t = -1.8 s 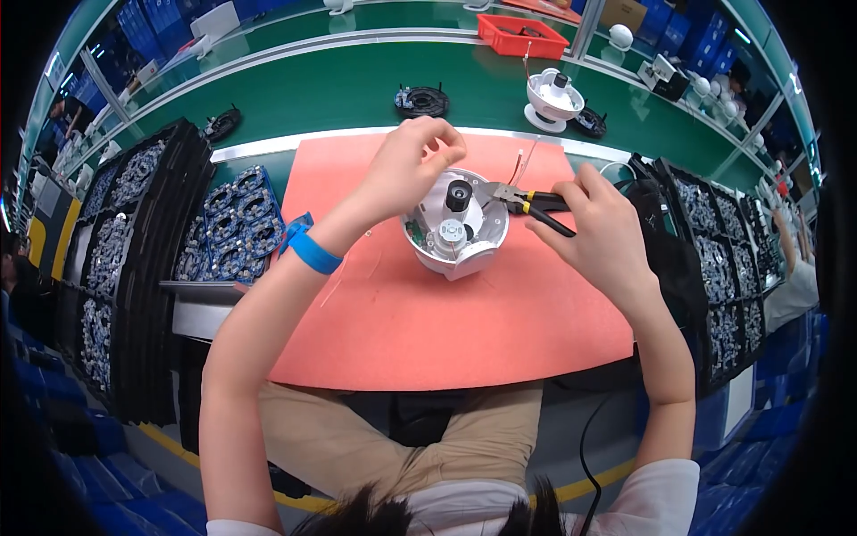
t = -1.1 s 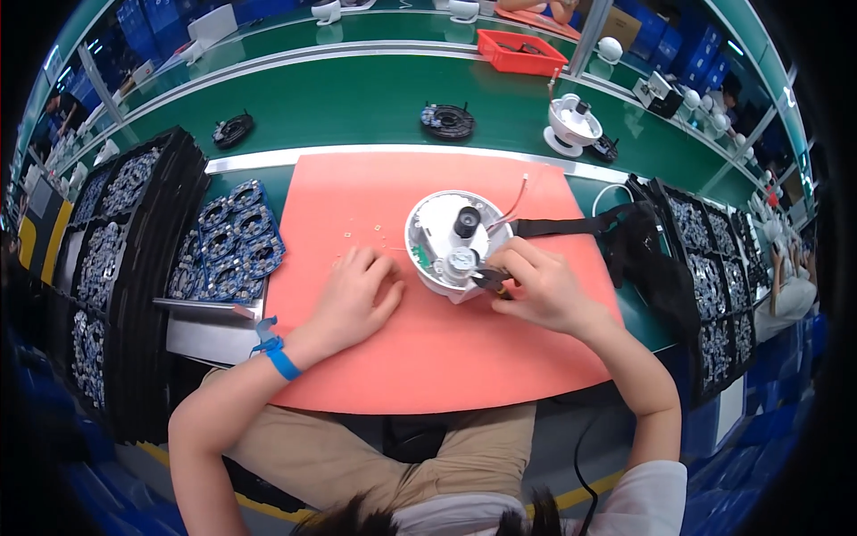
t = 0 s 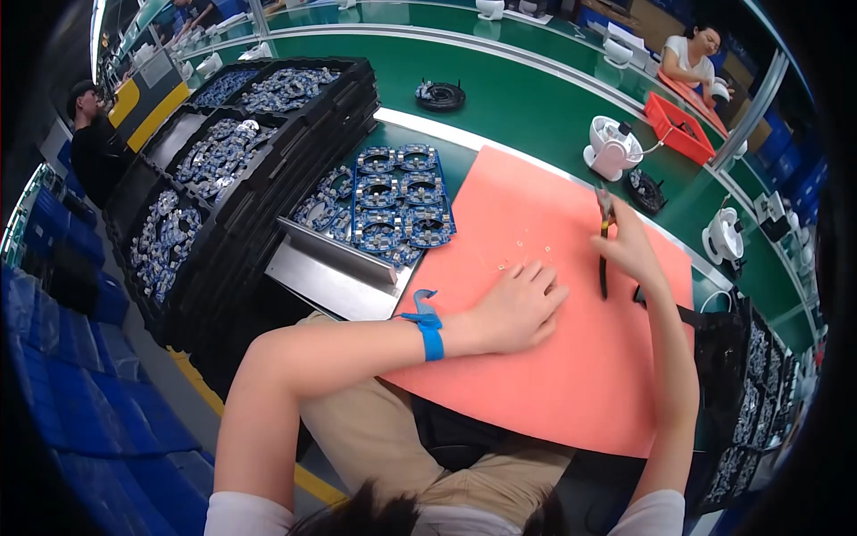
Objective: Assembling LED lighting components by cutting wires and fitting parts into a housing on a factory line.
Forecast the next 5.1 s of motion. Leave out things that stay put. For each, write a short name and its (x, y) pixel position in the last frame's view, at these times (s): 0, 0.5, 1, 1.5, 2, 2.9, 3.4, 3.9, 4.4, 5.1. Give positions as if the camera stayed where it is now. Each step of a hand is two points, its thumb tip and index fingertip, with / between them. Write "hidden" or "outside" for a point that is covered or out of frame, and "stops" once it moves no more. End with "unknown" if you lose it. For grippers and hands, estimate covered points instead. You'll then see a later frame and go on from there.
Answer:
black and yellow cutting pliers: (607, 228) (602, 247) (603, 246) (603, 242) (607, 225) stops
blue six-ring circuit board panel: (400, 198) (400, 198) (396, 195) (417, 176) (484, 199) (513, 304) (512, 311) stops
left hand: (548, 320)/(555, 296) (545, 304)/(555, 280) (370, 195)/(342, 172) (397, 162)/(383, 144) (434, 172)/(453, 155) (492, 295)/(501, 265) (494, 306)/(503, 272) (498, 312)/(511, 274) (502, 302)/(514, 274) (495, 308)/(506, 280)
right hand: (598, 237)/(604, 198) (591, 251)/(596, 221) (587, 249)/(603, 209) (589, 247)/(597, 215) (589, 241)/(598, 212) (547, 260)/(541, 247) (542, 265)/(543, 251) (535, 267)/(534, 258) (548, 255)/(547, 244) (540, 258)/(537, 247)

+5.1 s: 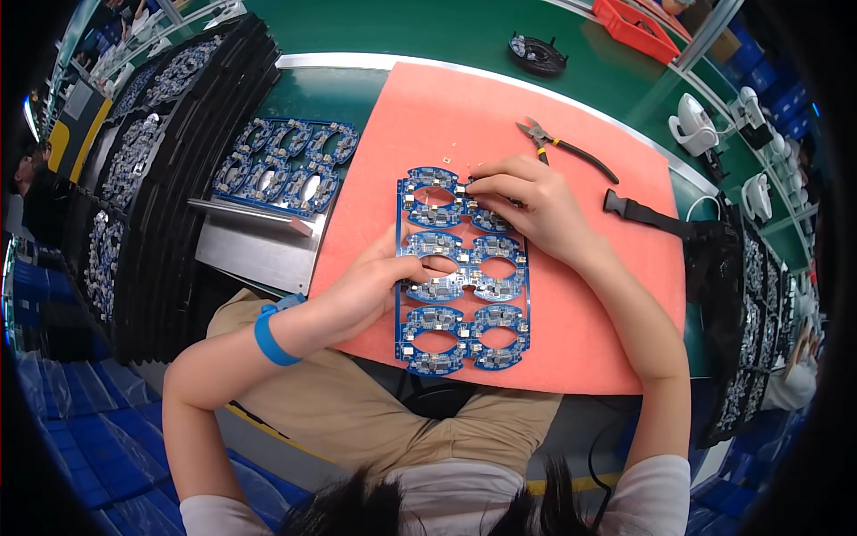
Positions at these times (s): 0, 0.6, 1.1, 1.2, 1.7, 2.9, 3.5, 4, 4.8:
blue six-ring circuit board panel: (463, 269) (457, 264) (457, 263) (458, 262) (456, 260) (473, 268) (482, 276) (488, 280) (490, 274)
left hand: (424, 273)/(442, 232) (423, 261)/(439, 218) (422, 265)/(439, 219) (425, 263)/(441, 216) (420, 261)/(439, 218) (438, 277)/(452, 215) (449, 286)/(464, 233) (455, 286)/(467, 234) (457, 281)/(465, 226)
right hand: (485, 199)/(479, 186) (513, 195)/(510, 184) (515, 199)/(513, 186) (515, 202)/(515, 189) (508, 195)/(511, 178) (455, 197)/(459, 184) (450, 209)/(446, 195) (446, 215)/(444, 199) (474, 220)/(473, 210)

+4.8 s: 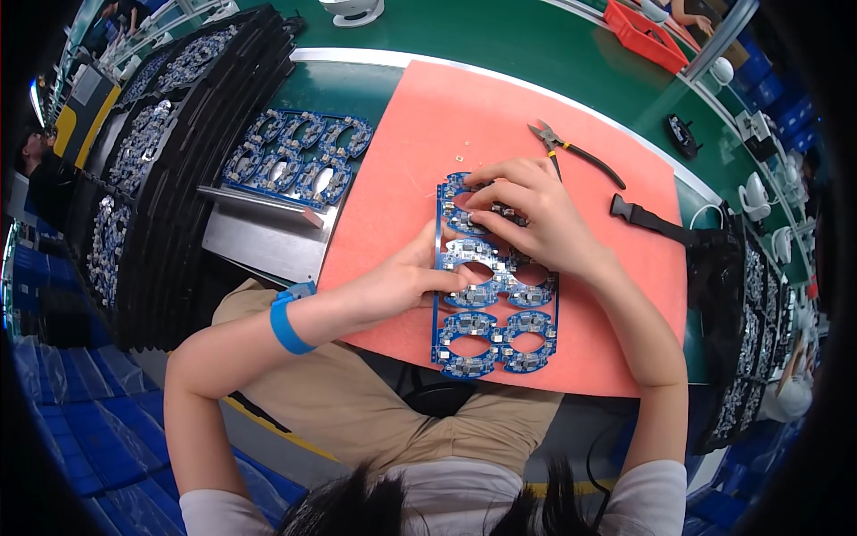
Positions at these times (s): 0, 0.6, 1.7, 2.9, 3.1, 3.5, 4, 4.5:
blue six-ring circuit board panel: (498, 273) (494, 268) (492, 248) (495, 249) stops
left hand: (466, 278)/(475, 226) (465, 267)/(466, 232) (453, 271)/(463, 208) stops
right hand: (484, 220)/(484, 210) (479, 213)/(477, 200) (465, 261)/(454, 245) (507, 245)/(503, 224) (508, 242)/(508, 225) (506, 237)/(507, 226) (508, 255)/(507, 234) (494, 199)/(492, 186)

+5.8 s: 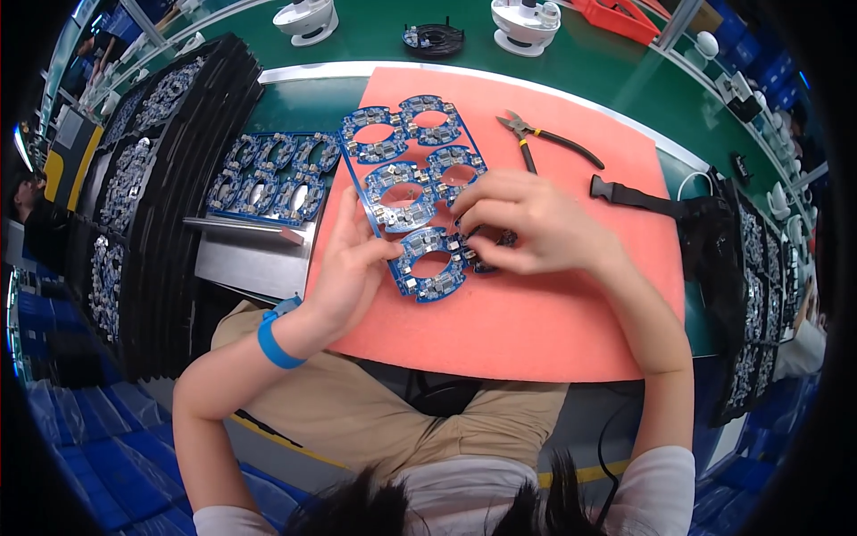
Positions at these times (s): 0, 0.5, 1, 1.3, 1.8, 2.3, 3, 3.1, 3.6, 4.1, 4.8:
blue six-ring circuit board panel: (428, 192) (427, 191) (433, 189) (436, 189) (434, 192) (435, 190) (431, 198) (434, 199) (438, 189) (411, 141) (351, 49)
left hand: (398, 251)/(391, 167) (401, 247)/(386, 168) (405, 245)/(390, 171) (407, 244)/(387, 174) (399, 246)/(390, 173) (396, 241)/(391, 173) (403, 241)/(400, 172) (403, 240)/(401, 176) (404, 242)/(395, 169) (376, 171)/(390, 147) (465, 204)/(477, 179)
right hand: (481, 239)/(473, 229) (453, 258)/(440, 239) (443, 257)/(438, 246) (432, 273)/(424, 258) (431, 290)/(424, 277) (430, 291)/(432, 281) (472, 262)/(472, 256) (473, 253)/(473, 247) (513, 147)/(505, 145) (500, 173)/(502, 148) (437, 15)/(439, 14)

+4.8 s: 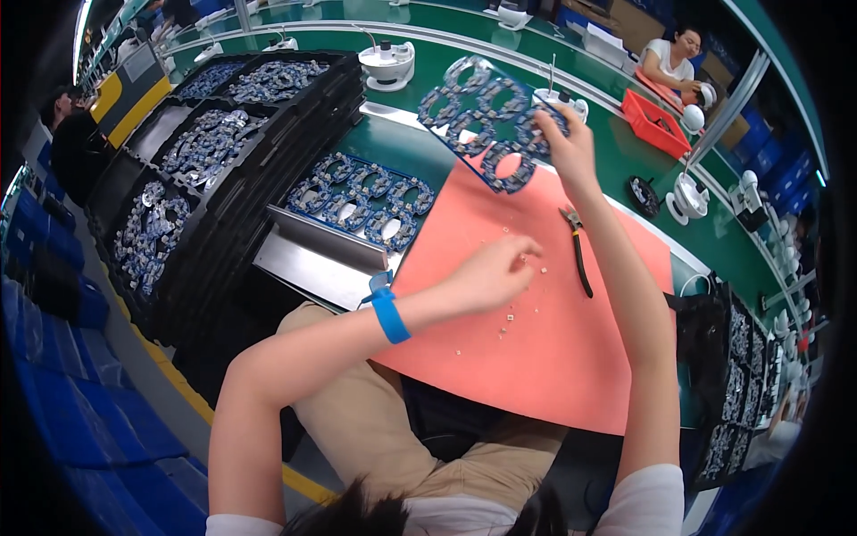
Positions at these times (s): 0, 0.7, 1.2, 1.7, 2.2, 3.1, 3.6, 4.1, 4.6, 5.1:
black and yellow cutting pliers: (576, 229) (576, 229) (576, 229) (576, 229) (576, 229) (576, 229) (576, 229) (576, 229) (592, 240) (587, 254)
blue six-ring circuit board panel: (489, 123) (419, 145) stops
white camera housing: (687, 201) (687, 201) (701, 213) (677, 186) (572, 226) (569, 234) (559, 238) (556, 239) stops
left hand: (527, 268)/(536, 251) (515, 321)/(531, 286) (499, 287)/(511, 258) (412, 201)/(421, 197) (404, 228)/(411, 210) (393, 215)/(393, 214) (472, 272)/(466, 261) (513, 267)/(508, 248) (523, 235)/(524, 229) (518, 212)/(512, 210)
right hand: (538, 114)/(536, 111) (661, 188)/(666, 179) (710, 226)/(713, 216) (686, 208)/(696, 198) (578, 273)/(587, 261) (576, 278)/(577, 272) (569, 287)/(575, 277) (583, 285)/(614, 239) (595, 268)/(607, 253) (592, 280)/(606, 241)

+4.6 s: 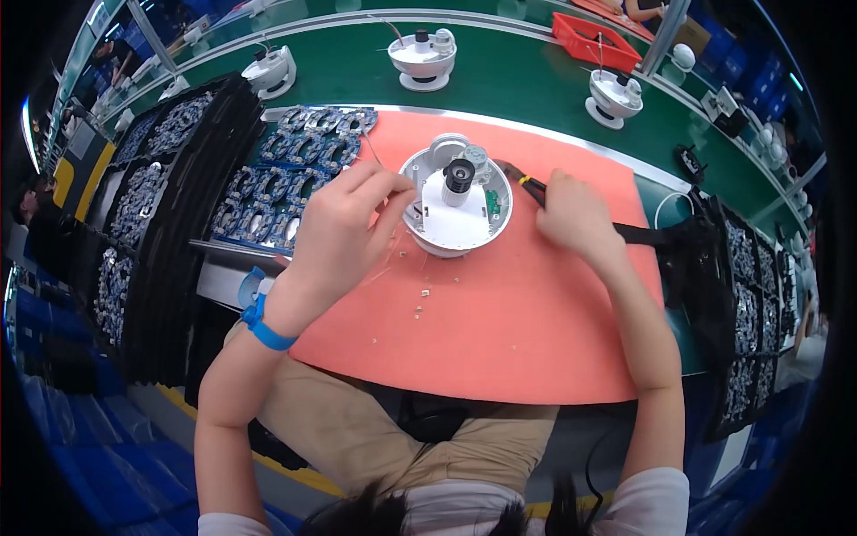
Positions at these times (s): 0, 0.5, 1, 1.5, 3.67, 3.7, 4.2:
black and yellow cutting pliers: (528, 184) (443, 215) (399, 213) (399, 202) (688, 117) (689, 117) (505, 204)
white camera housing: (454, 197) (449, 197) (450, 193) (449, 192) (635, 118) stops
white camera housing: (613, 98) (613, 98) (613, 98) (613, 98) (691, 109) (690, 106) (494, 139)
left hand: (409, 203)/(407, 197) (395, 179)/(387, 179) (396, 178)/(390, 175) (392, 174)/(385, 172) (422, 256)/(422, 235) (429, 268)/(432, 245) (462, 322)/(482, 309)
right hand: (546, 214)/(558, 194) (521, 233)/(521, 183) (509, 227)/(507, 181) (515, 215)/(498, 180) (696, 136)/(697, 120) (692, 130)/(695, 114) (537, 194)/(530, 178)

